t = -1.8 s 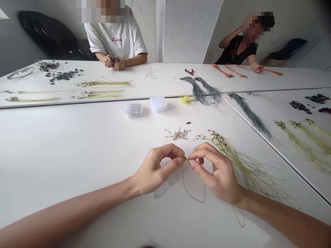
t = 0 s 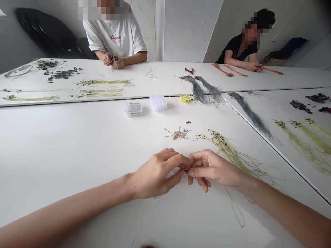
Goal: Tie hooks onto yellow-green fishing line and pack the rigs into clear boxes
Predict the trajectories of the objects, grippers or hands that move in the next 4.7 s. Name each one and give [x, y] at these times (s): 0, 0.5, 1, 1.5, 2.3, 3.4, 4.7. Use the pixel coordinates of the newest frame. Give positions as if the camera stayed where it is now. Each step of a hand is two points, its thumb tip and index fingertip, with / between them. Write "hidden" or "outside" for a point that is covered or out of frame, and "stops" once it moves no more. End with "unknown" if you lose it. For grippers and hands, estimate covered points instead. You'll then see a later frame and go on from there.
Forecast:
yellow-green fishing line rig with gold hooks: [186, 170] [185, 170] [185, 168] [185, 168] [187, 160] [187, 160] [190, 162]
left hand: [182, 173]/[190, 171] [182, 174]/[193, 171] [184, 178]/[193, 170] [182, 170]/[191, 167] [183, 161]/[188, 165] [186, 159]/[189, 165] [185, 159]/[191, 167]
right hand: [189, 173]/[185, 174] [187, 172]/[185, 176] [187, 169]/[186, 172] [187, 169]/[187, 174] [189, 160]/[188, 164] [189, 161]/[190, 167] [188, 161]/[186, 171]

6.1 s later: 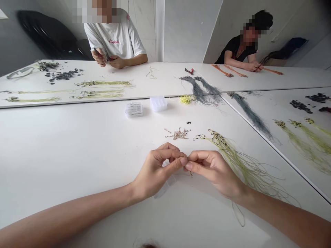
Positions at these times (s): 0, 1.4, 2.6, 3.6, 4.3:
yellow-green fishing line rig with gold hooks: [188, 163] [191, 154] [189, 154] [192, 154] [192, 154]
left hand: [186, 161]/[190, 165] [189, 161]/[199, 168] [188, 160]/[191, 174] [191, 167]/[196, 167] [191, 169]/[197, 169]
right hand: [187, 164]/[190, 173] [193, 154]/[190, 160] [191, 156]/[187, 159] [195, 151]/[192, 154] [194, 152]/[192, 156]

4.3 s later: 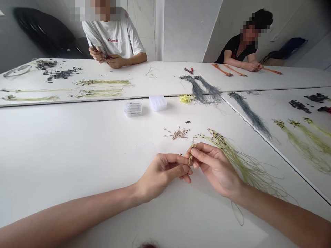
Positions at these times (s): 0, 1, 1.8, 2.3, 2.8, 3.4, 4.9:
yellow-green fishing line rig with gold hooks: [192, 154] [188, 158] [187, 161] [186, 162] [187, 162] [191, 158] [187, 161]
left hand: [191, 169]/[197, 169] [187, 156]/[187, 163] [184, 160]/[185, 160] [181, 159]/[185, 161] [180, 159]/[186, 157] [169, 136]/[172, 135] [182, 158]/[184, 164]
right hand: [194, 152]/[192, 156] [189, 159]/[188, 163] [187, 165]/[187, 169] [187, 164]/[185, 168] [188, 165]/[187, 169] [192, 160]/[190, 161] [188, 163]/[186, 166]

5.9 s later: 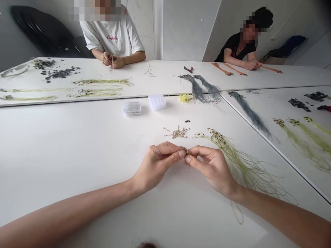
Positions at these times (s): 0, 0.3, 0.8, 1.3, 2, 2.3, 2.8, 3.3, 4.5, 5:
yellow-green fishing line rig with gold hooks: [187, 154] [186, 153] [187, 154] [187, 156] [190, 149] [190, 150] [189, 149] [189, 148] [196, 142] [190, 150]
left hand: [185, 155]/[191, 158] [185, 155]/[191, 157] [186, 157]/[191, 157] [187, 158]/[191, 148] [187, 153]/[195, 160] [188, 155]/[194, 164] [188, 155]/[193, 167] [188, 155]/[189, 169] [188, 158]/[186, 171] [184, 151]/[189, 153]
right hand: [187, 157]/[186, 162] [187, 158]/[185, 161] [186, 159]/[185, 163] [186, 160]/[184, 162] [191, 149]/[191, 155] [190, 149]/[189, 154] [190, 150]/[187, 155] [190, 151]/[185, 154] [197, 140]/[197, 144] [191, 148]/[190, 153]

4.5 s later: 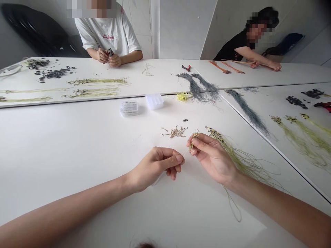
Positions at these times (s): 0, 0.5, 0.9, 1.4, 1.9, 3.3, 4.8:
yellow-green fishing line rig with gold hooks: [193, 142] [187, 150] [182, 157] [182, 160] [183, 159] [184, 161] [185, 148]
left hand: [185, 158]/[182, 171] [180, 151]/[185, 153] [181, 153]/[185, 155] [181, 152]/[184, 159] [180, 152]/[182, 159] [181, 155]/[182, 161] [184, 157]/[188, 167]
right hand: [194, 139]/[193, 144] [188, 148]/[186, 153] [182, 158]/[179, 161] [181, 160]/[179, 163] [181, 159]/[180, 163] [183, 162]/[181, 164] [186, 152]/[186, 157]

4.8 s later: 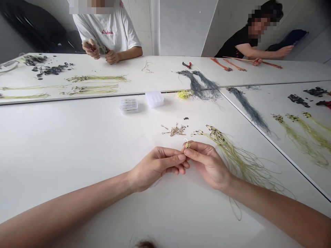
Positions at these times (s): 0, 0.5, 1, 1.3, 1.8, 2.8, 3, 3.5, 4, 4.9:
yellow-green fishing line rig with gold hooks: [186, 147] [185, 149] [188, 146] [190, 143] [189, 143] [184, 154] [184, 155] [183, 154] [186, 150] [185, 150]
left hand: [185, 156]/[189, 166] [183, 153]/[185, 167] [185, 158]/[186, 168] [184, 156]/[179, 171] [183, 158]/[179, 173] [181, 154]/[182, 156] [183, 156]/[184, 158] [180, 150]/[181, 151] [182, 153]/[190, 163] [182, 153]/[183, 168]
right hand: [187, 151]/[186, 156] [186, 152]/[183, 154] [189, 145]/[187, 148] [191, 143]/[191, 146] [191, 143]/[190, 146] [185, 155]/[183, 155] [184, 159]/[181, 160] [184, 156]/[182, 157] [186, 151]/[189, 157] [185, 154]/[184, 158]

